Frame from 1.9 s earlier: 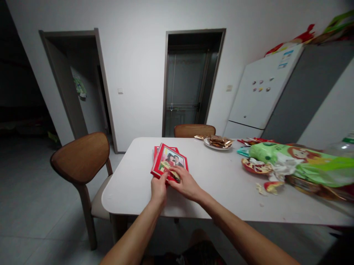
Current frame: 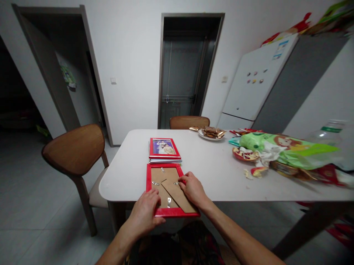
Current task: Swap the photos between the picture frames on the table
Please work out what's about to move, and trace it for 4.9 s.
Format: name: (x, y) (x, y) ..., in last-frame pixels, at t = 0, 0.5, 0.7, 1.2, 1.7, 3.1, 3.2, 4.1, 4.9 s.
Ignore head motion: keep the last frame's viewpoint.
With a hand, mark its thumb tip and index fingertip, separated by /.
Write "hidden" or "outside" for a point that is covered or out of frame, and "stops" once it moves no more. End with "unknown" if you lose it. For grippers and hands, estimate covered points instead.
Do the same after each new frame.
red picture frame: (169, 188) (168, 188) (168, 189) (167, 188) (168, 188) (169, 188) (169, 186) (174, 187) (181, 181)
brown cardboard frame backing: (169, 188) (169, 188) (168, 189) (166, 186) (167, 188) (168, 185) (168, 183) (135, 184) (128, 184)
photo of couple in red dress and dark suit: hidden hidden hidden hidden hidden hidden hidden (174, 186) (173, 171)
left hand: (162, 225)/(161, 206) (162, 223)/(161, 206) (162, 223)/(162, 204) (161, 222)/(161, 209) (162, 222)/(163, 197) (163, 211)/(161, 192) (160, 199)/(158, 184) (125, 184)/(123, 174) (185, 187)/(193, 176)
right hand: (180, 181)/(178, 181) (181, 180)/(179, 181) (178, 186)/(174, 182) (166, 200)/(164, 201) (154, 181)/(154, 181) (172, 190)/(169, 184) (172, 187)/(170, 182) (188, 180)/(187, 171) (188, 171)/(189, 158)

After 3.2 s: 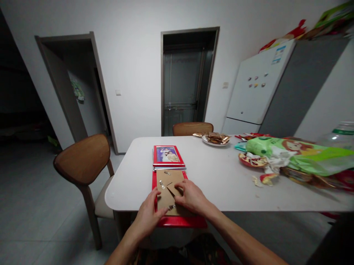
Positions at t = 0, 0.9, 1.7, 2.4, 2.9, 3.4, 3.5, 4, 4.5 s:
red picture frame: (174, 196) (179, 196) (186, 190) (190, 196) stops
brown cardboard frame backing: (173, 192) (140, 193) (134, 193) stops
photo of couple in red dress and dark suit: hidden (179, 195) (178, 180) (158, 194) (160, 195) (160, 195) (158, 194) (159, 177) (171, 179)
left hand: (165, 209)/(163, 193) (131, 193)/(128, 183) (189, 197)/(197, 185) (140, 200)/(139, 189) (144, 205)/(145, 196) (155, 218)/(161, 200) (155, 216)/(164, 197) (152, 192)/(157, 181) (158, 181)/(157, 175)
right hand: (177, 196)/(175, 191) (194, 189)/(192, 180) (192, 179)/(194, 167) (200, 185)/(199, 179) (200, 187)/(199, 181) (176, 189)/(173, 181) (170, 188)/(168, 179) (163, 171)/(163, 166) (183, 176)/(179, 171)

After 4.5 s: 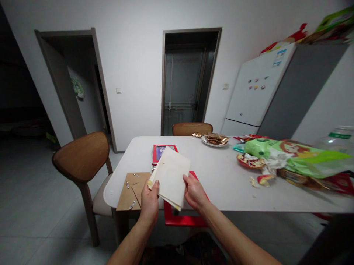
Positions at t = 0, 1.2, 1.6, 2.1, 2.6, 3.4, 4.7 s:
brown cardboard frame backing: (136, 191) (136, 191) (136, 191) (138, 191) (139, 188) (185, 194) (188, 196)
photo of couple in red dress and dark suit: (170, 177) (185, 193) (184, 194) (183, 194) (184, 195) hidden hidden
left hand: (157, 180)/(156, 173) (181, 217)/(177, 203) (172, 210)/(171, 196) (132, 217)/(133, 197) (131, 205)/(133, 195) (181, 215)/(182, 205) (185, 229)/(177, 201)
right hand: (182, 175)/(178, 170) (191, 184)/(193, 183) (189, 187)/(191, 179) (182, 189)/(185, 184) (144, 201)/(144, 189) (201, 208)/(194, 197) (197, 194)/(192, 191)

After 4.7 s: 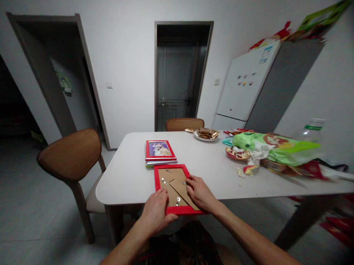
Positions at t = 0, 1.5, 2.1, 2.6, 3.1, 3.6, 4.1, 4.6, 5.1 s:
red picture frame: (177, 188) (177, 188) (175, 188) (174, 188) (174, 188) (175, 188) (179, 183) (200, 167) (210, 170)
left hand: (177, 219)/(169, 194) (175, 219)/(169, 196) (173, 221)/(168, 194) (173, 222)/(168, 196) (174, 222)/(168, 200) (186, 222)/(182, 198) (188, 209)/(187, 194) (202, 182)/(193, 161) (201, 185)/(196, 176)
right hand: (188, 186)/(184, 183) (177, 200)/(173, 201) (163, 187)/(163, 188) (165, 181)/(162, 180) (167, 168)/(169, 168) (181, 169)/(179, 169) (194, 170)/(187, 173) (199, 171)/(194, 168) (218, 168)/(218, 163)

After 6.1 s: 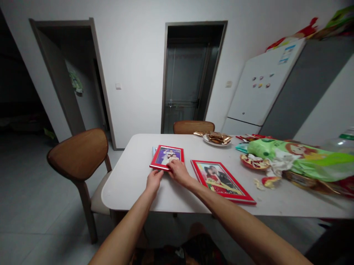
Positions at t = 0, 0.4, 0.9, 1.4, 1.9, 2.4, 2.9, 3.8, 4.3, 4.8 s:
red picture frame: (168, 158) (173, 178) (182, 196) (173, 205) stops
brown cardboard frame backing: hidden hidden (186, 200) (175, 206) stops
purple wedding photo with cream paper insert: (168, 157) (174, 177) hidden hidden hidden hidden hidden hidden hidden hidden
right hand: (170, 172)/(168, 168) (173, 176)/(173, 165) (199, 182)/(194, 175) (189, 199)/(184, 187) (186, 197)/(182, 189) (180, 187)/(177, 185) (167, 183)/(165, 180) (174, 226)/(167, 220) (178, 199)/(178, 189) (177, 211)/(174, 197)

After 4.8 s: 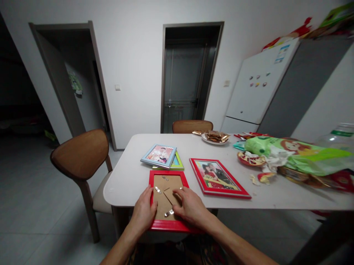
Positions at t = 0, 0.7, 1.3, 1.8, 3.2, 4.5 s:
brown cardboard frame backing: (171, 197) (148, 189) (135, 192) (128, 192) stops
purple wedding photo with cream paper insert: hidden (176, 196) (177, 197) (174, 190) (151, 191) (168, 185)
left hand: (155, 200)/(154, 187) (133, 184)/(133, 179) (123, 187)/(121, 178) (179, 215)/(175, 196) (137, 201)/(136, 190) (159, 191)/(158, 182)
right hand: (176, 205)/(173, 193) (178, 188)/(177, 180) (192, 190)/(190, 177) (189, 186)/(190, 172) (187, 188)/(185, 181) (180, 180)/(177, 174)

